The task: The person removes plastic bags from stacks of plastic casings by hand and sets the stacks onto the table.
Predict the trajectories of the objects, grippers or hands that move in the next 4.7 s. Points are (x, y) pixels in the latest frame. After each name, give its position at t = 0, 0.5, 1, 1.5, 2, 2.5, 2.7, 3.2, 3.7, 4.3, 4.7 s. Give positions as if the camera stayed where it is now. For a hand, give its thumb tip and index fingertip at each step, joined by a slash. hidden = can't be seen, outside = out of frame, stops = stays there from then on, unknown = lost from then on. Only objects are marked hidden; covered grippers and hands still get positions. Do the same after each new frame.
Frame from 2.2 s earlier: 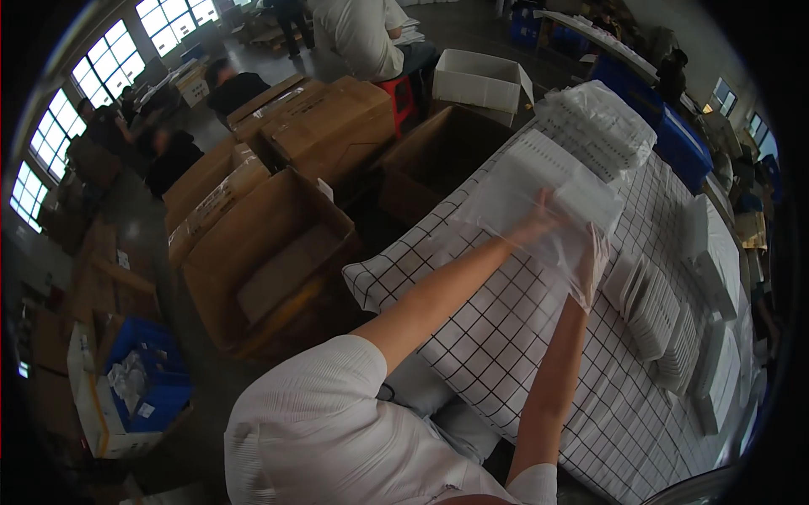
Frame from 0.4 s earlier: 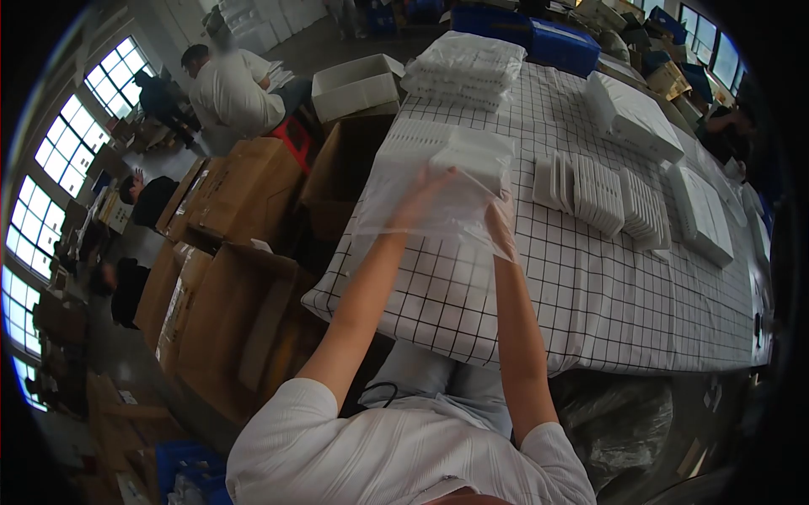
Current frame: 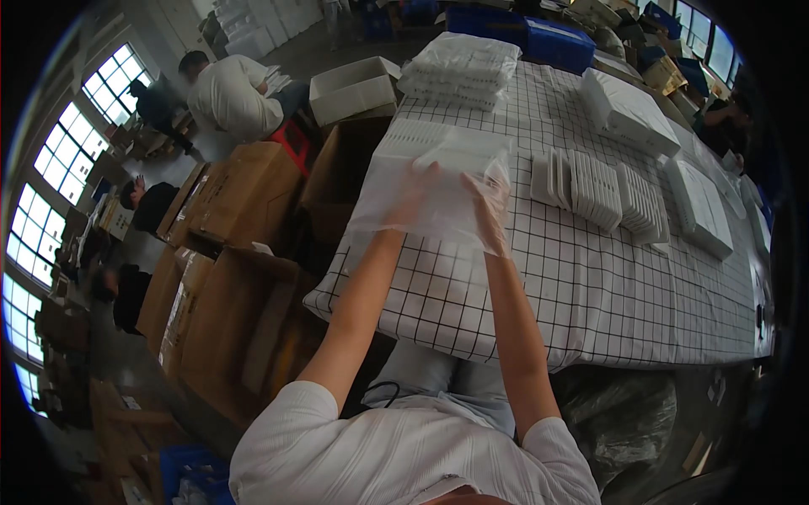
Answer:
translucent plastic bag: (436, 183) (440, 177) (439, 166) (433, 176) (434, 176) (425, 181) (425, 183) (424, 192) (423, 192) (434, 174) (454, 153)
stack of white plastic casings: (465, 170) (450, 183) (456, 178) (463, 165) (454, 186) (450, 194) (450, 192) (446, 199) (448, 205) (452, 183) (474, 160)
left hand: (436, 191)/(424, 157) (405, 158)/(410, 160) (427, 161)/(428, 159) (415, 174)/(419, 169) (421, 172)/(424, 164) (401, 167)/(404, 163) (394, 170)/(389, 174) (393, 208)/(393, 200) (407, 225)/(401, 218) (434, 181)/(425, 169) (464, 155)/(452, 144)
right hand: (464, 177)/(483, 166) (470, 182)/(480, 183) (464, 171)/(490, 156) (454, 192)/(485, 178) (458, 206)/(468, 192) (450, 220)/(466, 204) (445, 226)/(466, 208) (430, 243)/(473, 221) (429, 255)/(472, 232) (451, 216)/(473, 191) (473, 190)/(484, 179)

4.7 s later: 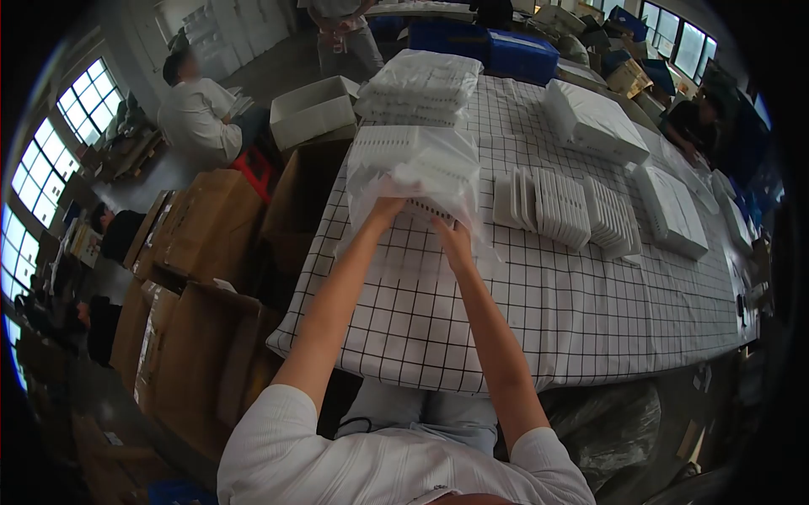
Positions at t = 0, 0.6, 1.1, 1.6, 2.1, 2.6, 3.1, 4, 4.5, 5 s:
stack of white plastic casings: (432, 187) (442, 285) (597, 309) (611, 269) stops
left hand: (420, 184)/(409, 172) (435, 335)/(401, 295) (571, 342)/(571, 309) (603, 303)/(595, 271) (538, 309)/(536, 295) (367, 240)/(352, 230) (345, 246)/(342, 251) (370, 260)/(362, 265) (375, 263)/(367, 267) (383, 268)/(376, 270)
right hand: (431, 220)/(443, 207) (455, 331)/(489, 296) (603, 344)/(625, 328) (625, 299)/(639, 285) (630, 314)/(656, 304) (461, 302)/(453, 287) (403, 211)/(410, 198) (378, 183)/(394, 168) (369, 175)/(402, 149) (375, 169)/(402, 151)

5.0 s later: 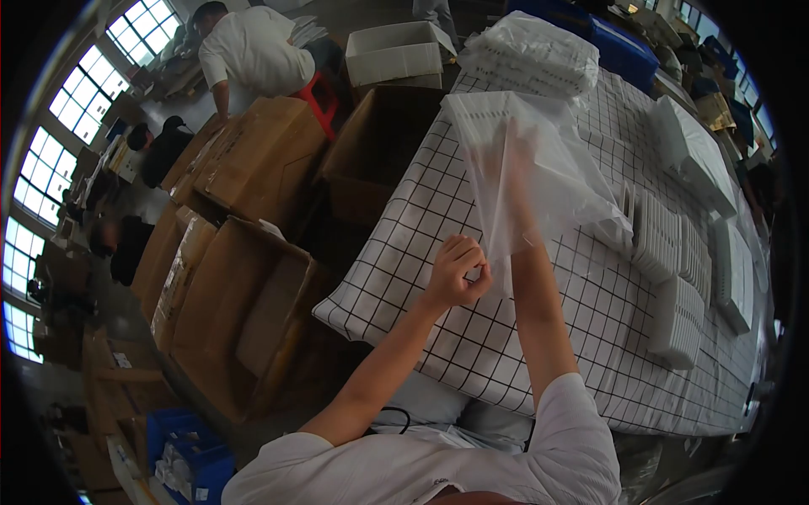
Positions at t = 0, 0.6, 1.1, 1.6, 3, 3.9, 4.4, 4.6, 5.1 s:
translucent plastic bag: (528, 170) (532, 172) (543, 215) (533, 216) (537, 233) (533, 237) (520, 230) (522, 238) (525, 258)
stack of white plastic casings: (483, 124) (479, 125) (474, 174) (487, 180) (509, 180) (518, 186) (506, 178) (519, 185) (521, 214)
left hand: (482, 266)/(475, 269) (463, 246)/(455, 260) (419, 150)/(428, 163) (419, 155)/(424, 162) (548, 342)/(546, 309) (511, 237)/(465, 219) (498, 229)/(473, 216) (500, 224)/(465, 207) (496, 252)/(479, 225)
right hand: (485, 138)/(519, 126) (489, 146)/(508, 127) (484, 225)/(515, 170) (493, 241)/(521, 187) (536, 216)/(556, 194) (553, 223)/(547, 202) (541, 214)/(538, 191) (549, 217)/(552, 199) (541, 230)/(553, 210)

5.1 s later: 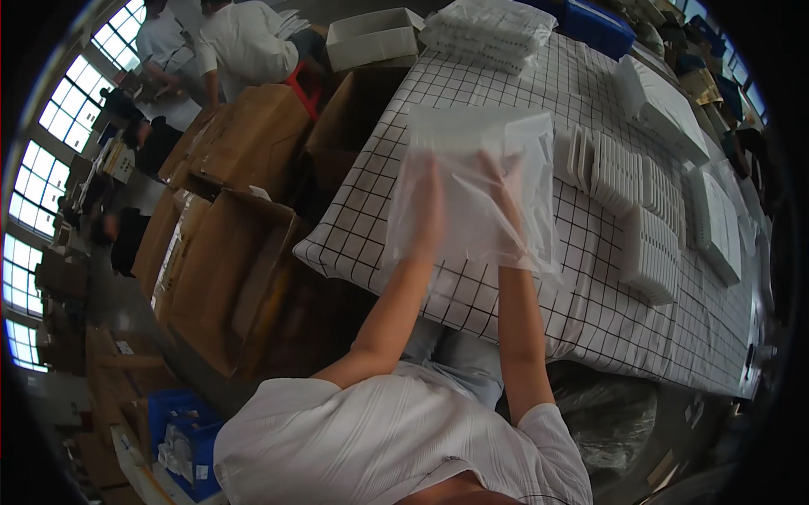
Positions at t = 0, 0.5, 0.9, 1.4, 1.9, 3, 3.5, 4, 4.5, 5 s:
translucent plastic bag: (474, 187) (480, 226) (482, 198) (479, 216) (480, 229) (486, 184) (480, 203) (480, 167) (475, 198) (494, 188)
stack of white plastic casings: (455, 139) (470, 179) (469, 163) (468, 183) (469, 208) (487, 168) (480, 233) (464, 166) (478, 241) (483, 192)
left hand: (435, 170)/(422, 154) (454, 225)/(441, 197) (463, 193)/(446, 158) (433, 216)/(433, 200) (436, 225)/(436, 211) (466, 195)/(436, 176) (461, 271)/(427, 239) (458, 200)/(439, 171) (464, 289)/(444, 250) (470, 230)/(458, 194)
right hand: (480, 155)/(498, 145) (485, 223)/(502, 201) (478, 189)/(506, 162) (478, 237)/(505, 213) (482, 227)/(503, 226) (496, 192)/(517, 184) (500, 265)/(516, 249) (481, 182)/(496, 181) (498, 260)/(525, 249) (497, 202)/(531, 192)

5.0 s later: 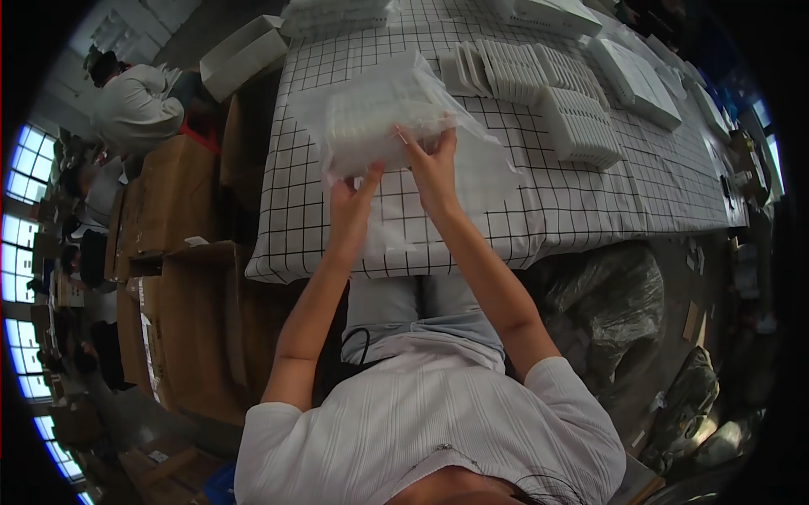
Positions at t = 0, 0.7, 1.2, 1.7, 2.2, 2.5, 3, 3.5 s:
translucent plastic bag: (398, 129) (368, 102) (368, 102) (368, 102) (368, 102) (368, 102) (368, 95) (340, 85)
stack of white plastic casings: (379, 126) (410, 156) (534, 171) (534, 137) (528, 133) (529, 130) (526, 127) (521, 127)
left hand: (383, 167)/(361, 143) (418, 203)/(366, 176) (517, 236)/(490, 188) (514, 183)/(497, 150) (444, 155)/(441, 125) (331, 141)/(301, 135) (299, 115)/(289, 109) (283, 75)/(263, 70)
right hand: (398, 131)/(429, 111) (429, 164)/(455, 147) (560, 195)/(580, 184) (547, 163)/(576, 149) (498, 172)/(537, 137) (505, 168)/(540, 138) stops

